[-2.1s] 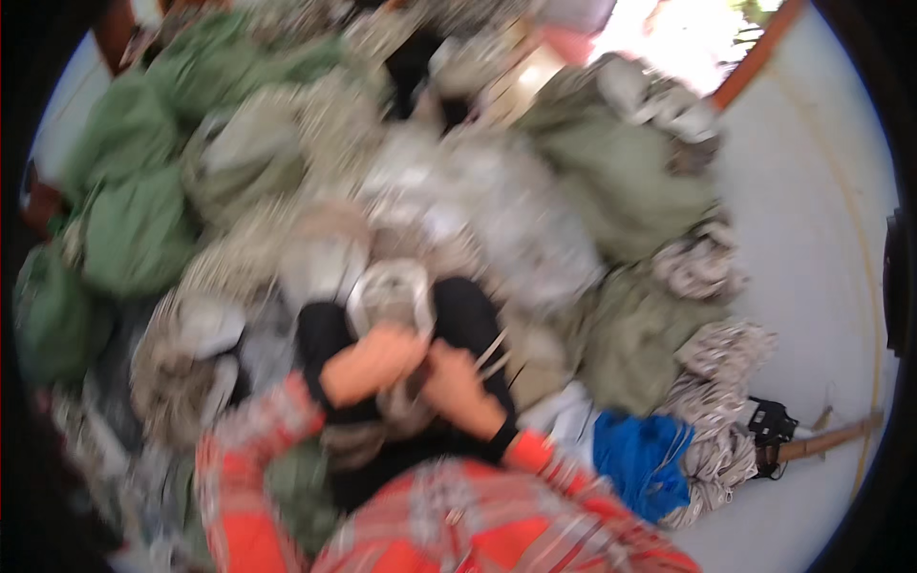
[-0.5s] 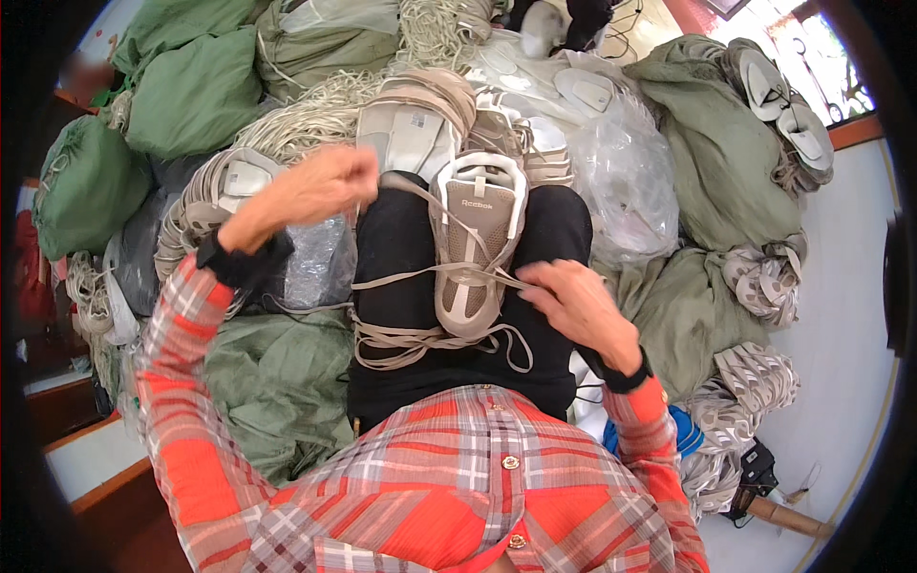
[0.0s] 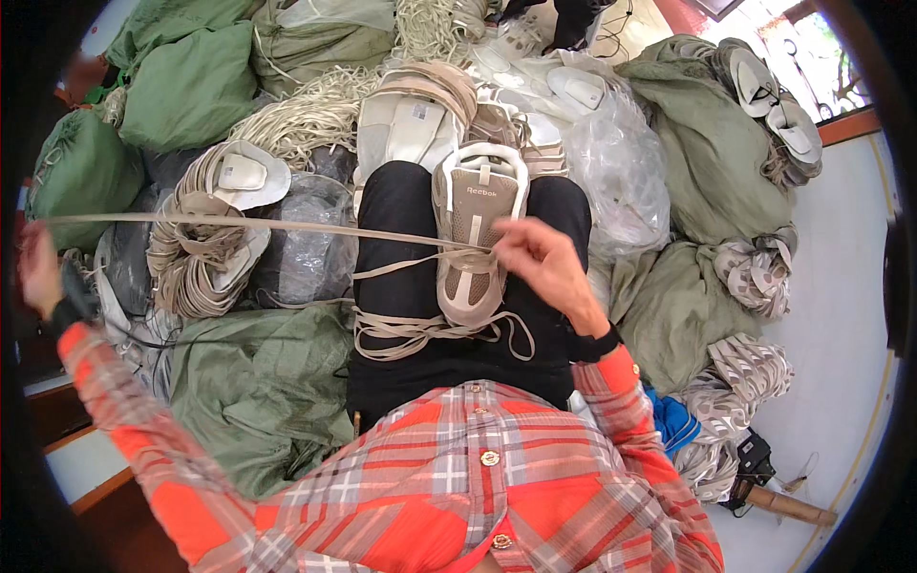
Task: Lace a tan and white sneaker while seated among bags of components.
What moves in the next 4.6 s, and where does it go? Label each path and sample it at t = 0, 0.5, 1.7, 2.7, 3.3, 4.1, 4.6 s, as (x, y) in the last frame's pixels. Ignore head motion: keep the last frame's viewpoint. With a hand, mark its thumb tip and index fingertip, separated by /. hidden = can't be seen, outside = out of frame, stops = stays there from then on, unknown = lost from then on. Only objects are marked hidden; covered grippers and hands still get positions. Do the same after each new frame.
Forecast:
flat tan shoelace: (437, 244) (441, 275) (439, 260) (444, 253) (463, 247) (492, 238) (480, 247)
right hand: (493, 270)/(486, 249) (397, 333)/(398, 322) (447, 266)/(448, 238) (459, 244)/(461, 237) (659, 210)/(661, 209) (821, 217)/(815, 184) (835, 315)/(841, 310)

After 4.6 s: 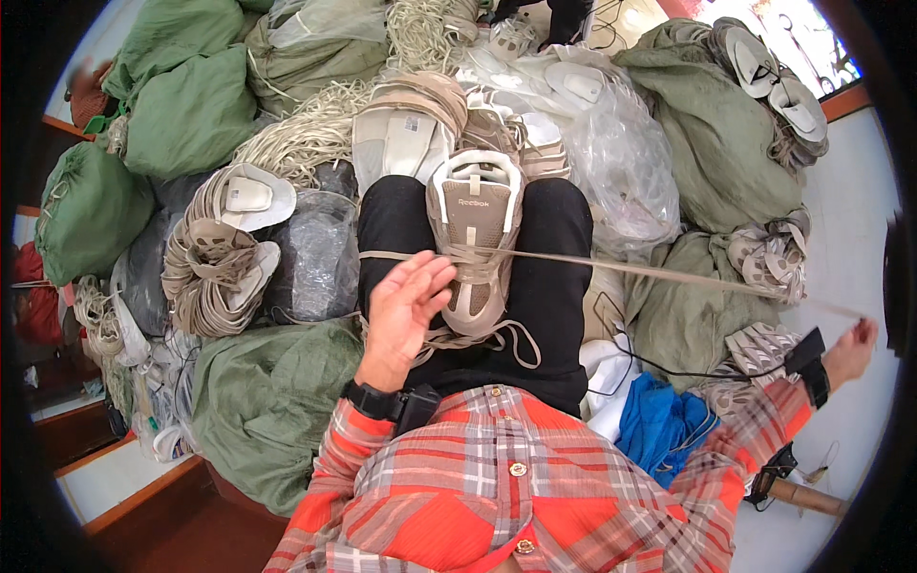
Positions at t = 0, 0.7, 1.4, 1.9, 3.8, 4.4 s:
flat tan shoelace: (499, 254) (497, 261) (503, 255) (481, 253) (508, 240) (476, 260)
left hand: (424, 266)/(435, 254) (481, 249)/(485, 238) (493, 241)/(489, 235) (415, 237)/(411, 238) (472, 188)/(474, 176) (482, 196)/(482, 187)
right hand: (859, 315)/(865, 310) (514, 253)/(515, 251) (513, 251)/(512, 250) (506, 277)/(524, 281) unknown

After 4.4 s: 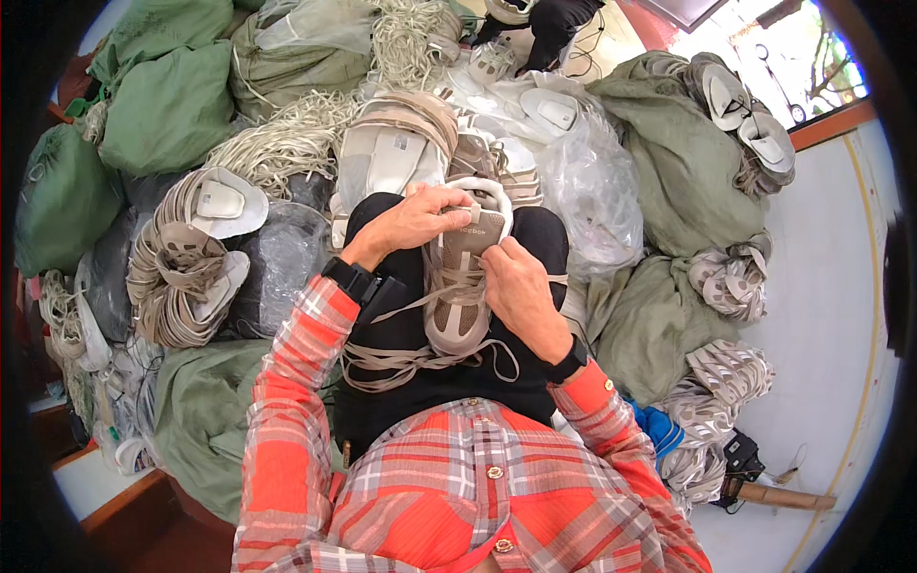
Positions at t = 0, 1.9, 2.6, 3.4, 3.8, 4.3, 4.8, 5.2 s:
flat tan shoelace: (461, 282) (471, 281) (435, 262) (429, 282) (451, 286) (433, 289) (441, 278) (439, 281)
left hand: (470, 220)/(469, 211) (426, 268)/(421, 264) (230, 278)/(233, 276) (201, 250)/(214, 239) (410, 248)/(414, 247) (426, 261)/(419, 262) (423, 257)/(418, 259) (423, 255)/(407, 269)
right hand: (490, 265)/(492, 265) (511, 359)/(516, 356) (514, 221)/(513, 212) (334, 372)/(332, 354) (398, 413)/(390, 400) (451, 262)/(447, 254) (455, 253)/(442, 256) (452, 255)/(452, 255)

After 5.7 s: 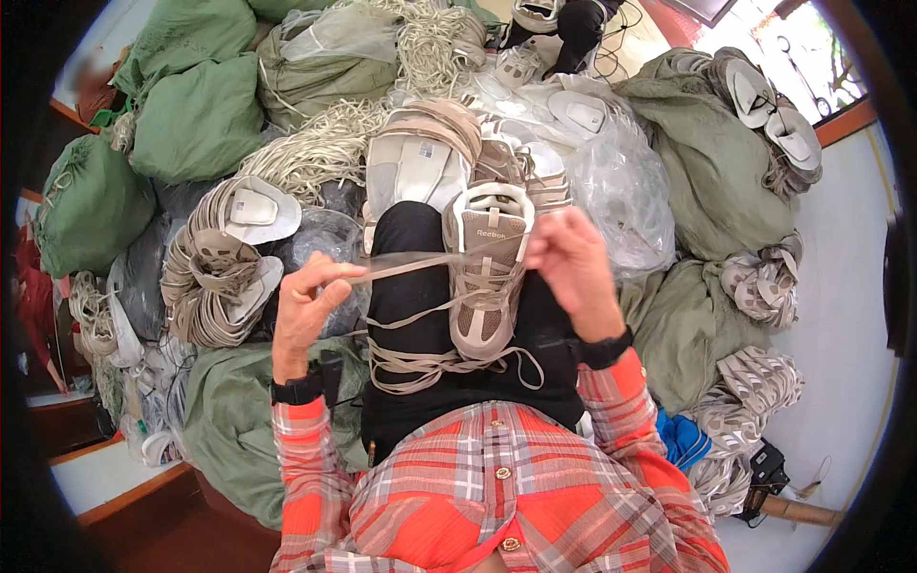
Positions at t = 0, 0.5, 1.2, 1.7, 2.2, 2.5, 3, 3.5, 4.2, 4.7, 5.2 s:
flat tan shoelace: (458, 266) (503, 262) (494, 281) (495, 272) (483, 273) (487, 270) (452, 282) (467, 292) (471, 288) (467, 263) (483, 259)
left hand: (340, 288)/(348, 267) (472, 258)/(483, 239) (500, 257)/(507, 247) (475, 199)/(475, 192) (420, 242)/(421, 251) (254, 217)/(261, 222) (236, 221)/(249, 213) (447, 245)/(445, 241) (453, 242)/(444, 248) (355, 252)/(361, 248) (419, 250)/(432, 241)
right hand: (555, 220)/(553, 228) (694, 265)/(687, 259) (527, 267)/(522, 257) (524, 269)/(526, 257) (519, 299)/(534, 293) (541, 311)/(541, 303) (428, 318)/(426, 306) (482, 244)/(477, 235) (471, 244)/(470, 236) (486, 211)/(488, 216) (580, 185)/(571, 182)

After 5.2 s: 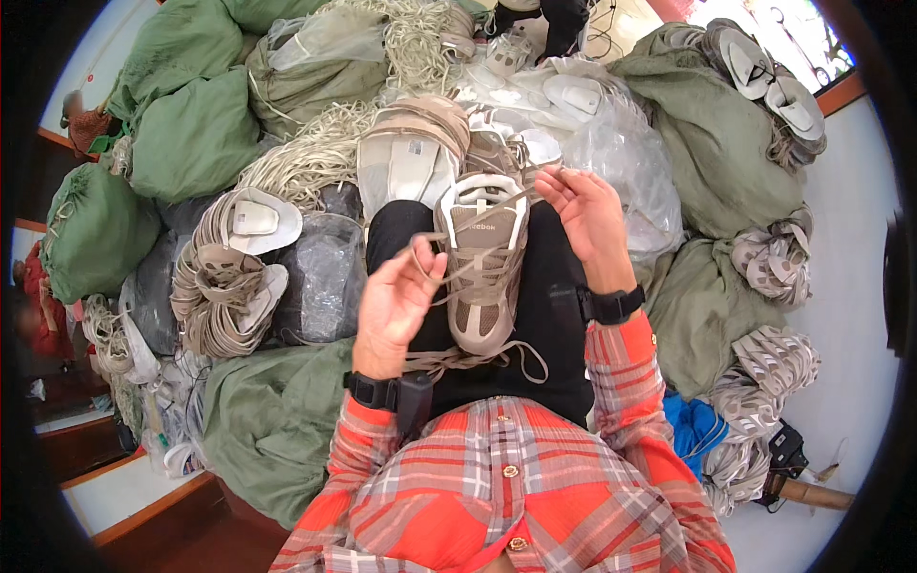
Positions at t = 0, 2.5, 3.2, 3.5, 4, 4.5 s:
flat tan shoelace: (476, 252) (464, 269) (465, 268) (463, 269) (478, 272) (498, 279)
left hand: (411, 249)/(424, 238) (445, 287)/(443, 287) (446, 282)/(441, 287) (450, 288)/(446, 289) (461, 295)/(456, 303) (445, 322)/(450, 310)
right hand: (570, 169)/(560, 166) (467, 321)/(465, 285) (473, 286)/(467, 270) (479, 290)/(480, 278) (518, 222)/(502, 214) (840, 318)/(837, 316)

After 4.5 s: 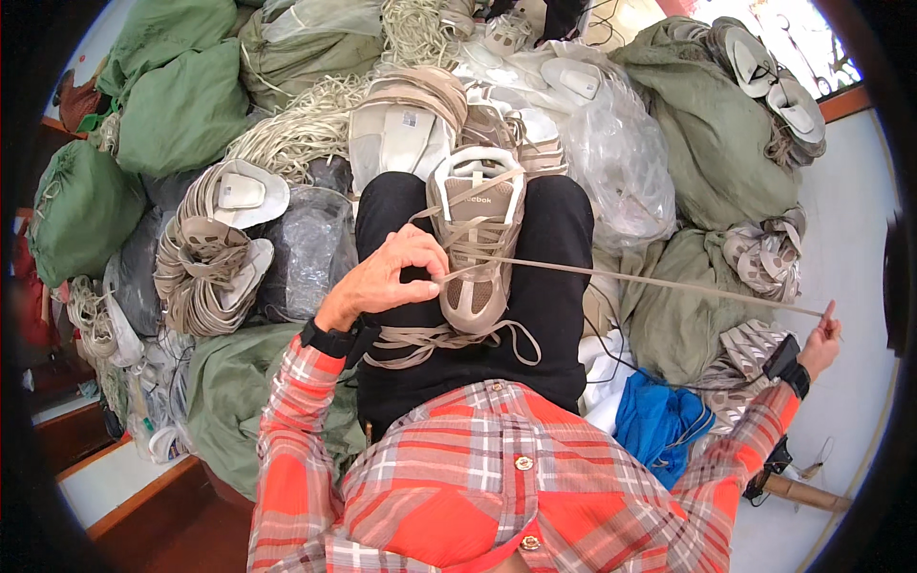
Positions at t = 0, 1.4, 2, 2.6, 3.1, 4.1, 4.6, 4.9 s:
flat tan shoelace: (487, 255) (480, 233) (492, 239) (462, 240) (466, 250) (442, 249) (438, 249) (455, 240)
left hand: (435, 297)/(440, 285) (477, 268)/(485, 247) (482, 237)/(482, 233) (396, 232)/(398, 242) (394, 252)/(401, 260) (60, 295)/(63, 279) (404, 270)/(407, 263) (430, 241)/(425, 240)
right hand: (827, 314)/(824, 312) (507, 260)/(509, 259) (503, 257)/(508, 254) (490, 273)/(492, 264) (528, 256)/(551, 263) (454, 269)/(449, 254) (456, 242)/(445, 220) (467, 261)/(462, 245)

